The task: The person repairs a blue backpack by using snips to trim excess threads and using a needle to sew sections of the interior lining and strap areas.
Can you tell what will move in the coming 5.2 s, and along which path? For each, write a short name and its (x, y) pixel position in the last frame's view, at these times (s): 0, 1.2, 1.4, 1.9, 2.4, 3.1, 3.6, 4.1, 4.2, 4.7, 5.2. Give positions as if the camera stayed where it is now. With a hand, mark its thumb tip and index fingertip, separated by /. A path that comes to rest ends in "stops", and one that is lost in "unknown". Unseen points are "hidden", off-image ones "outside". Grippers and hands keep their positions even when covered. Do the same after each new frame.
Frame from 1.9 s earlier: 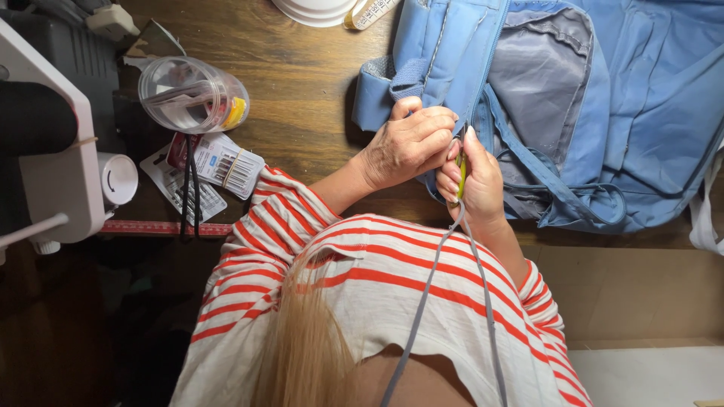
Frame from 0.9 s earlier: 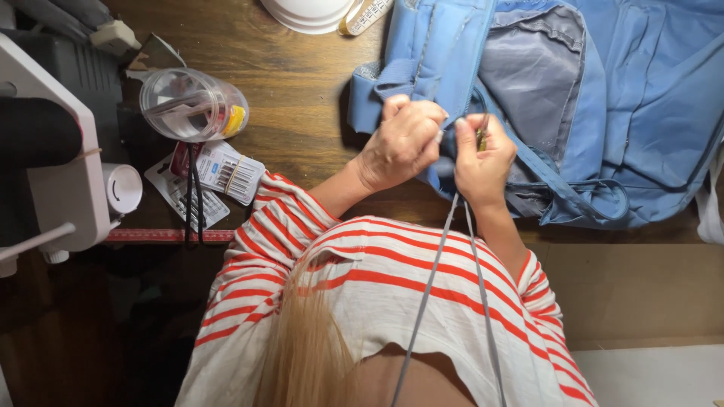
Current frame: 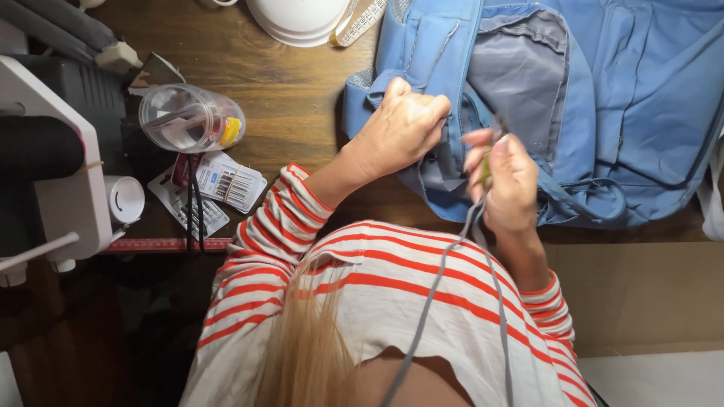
yellow-handled thread snips: (490, 161) (455, 154) (453, 156) (453, 153) (450, 151) (450, 150) (452, 150) (487, 140) (473, 131) (488, 130) (496, 133)
left hand: (442, 122)/(439, 119) (448, 124)/(443, 124) (448, 125)/(445, 122) (447, 125)/(448, 123) (443, 120)/(445, 119) (442, 119)/(446, 119) (443, 118)/(445, 120) (442, 119)/(440, 122) (442, 120)/(440, 122) (454, 135)/(430, 99) (450, 114)/(453, 104)
right hand: (493, 139)/(467, 141) (465, 118)/(442, 148) (462, 122)/(442, 150) (465, 120)/(445, 148) (463, 119)/(439, 145) (462, 116)/(440, 146) (464, 116)/(442, 146) (468, 117)/(477, 106) (457, 111)/(467, 108) (464, 113)/(458, 118) (473, 118)/(461, 127)

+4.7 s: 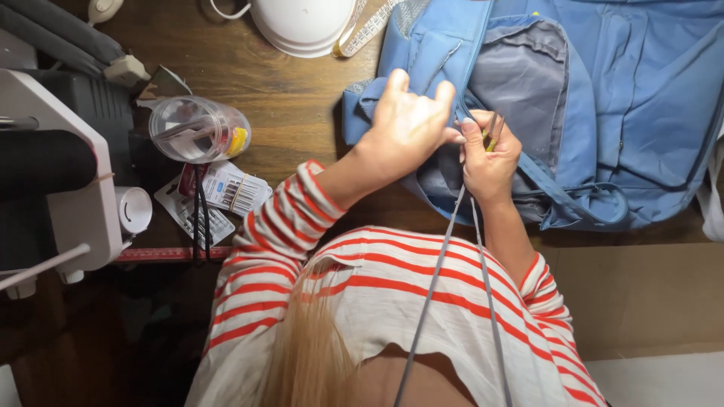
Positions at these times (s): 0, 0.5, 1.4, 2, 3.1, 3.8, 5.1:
yellow-handled thread snips: (493, 136) (501, 138) (463, 135) (458, 140) (492, 126) (516, 126) (468, 129)
blue backpack: (544, 111) (550, 111) (543, 111) (544, 106) (547, 111) (565, 107) (554, 97)
left hand: (460, 141)/(436, 106) (455, 120)/(458, 110) (452, 119)/(445, 117) (457, 116)/(450, 119) (451, 108)/(439, 112) (473, 97)/(464, 95) (471, 98)/(465, 106)
right hand: (469, 118)/(463, 124) (478, 124)/(466, 132) (464, 128)/(443, 142) (479, 119)/(448, 139) (479, 101)/(470, 110) (508, 114)/(498, 118) (486, 99)/(459, 122)

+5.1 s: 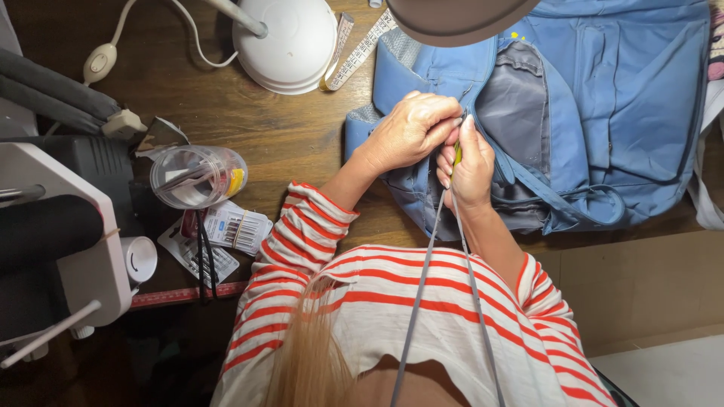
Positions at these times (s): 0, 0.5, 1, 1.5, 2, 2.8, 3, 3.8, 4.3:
yellow-handled thread snips: (458, 149) (497, 135) (479, 143) (498, 145) (467, 168) (461, 160) (468, 160) (490, 142) (526, 149)
blue backpack: (536, 114) (538, 119) (544, 124) (545, 128) (546, 131) (538, 129) (539, 129) (548, 134) (546, 131)
left hand: (457, 121)/(452, 129) (460, 117)/(451, 120) (436, 117)/(449, 94) (463, 124)/(450, 123) (459, 127)/(449, 127) (459, 128)/(450, 127) (456, 126)/(449, 128) (458, 131)/(449, 112) (461, 124)/(461, 115)
right hand: (472, 119)/(448, 142) (470, 118)/(485, 111) (465, 126)/(464, 136) (482, 131)/(474, 134) (481, 144)/(450, 158) (473, 126)/(452, 150) (482, 125)/(459, 151) (481, 126)/(472, 124) (524, 141)/(497, 133)

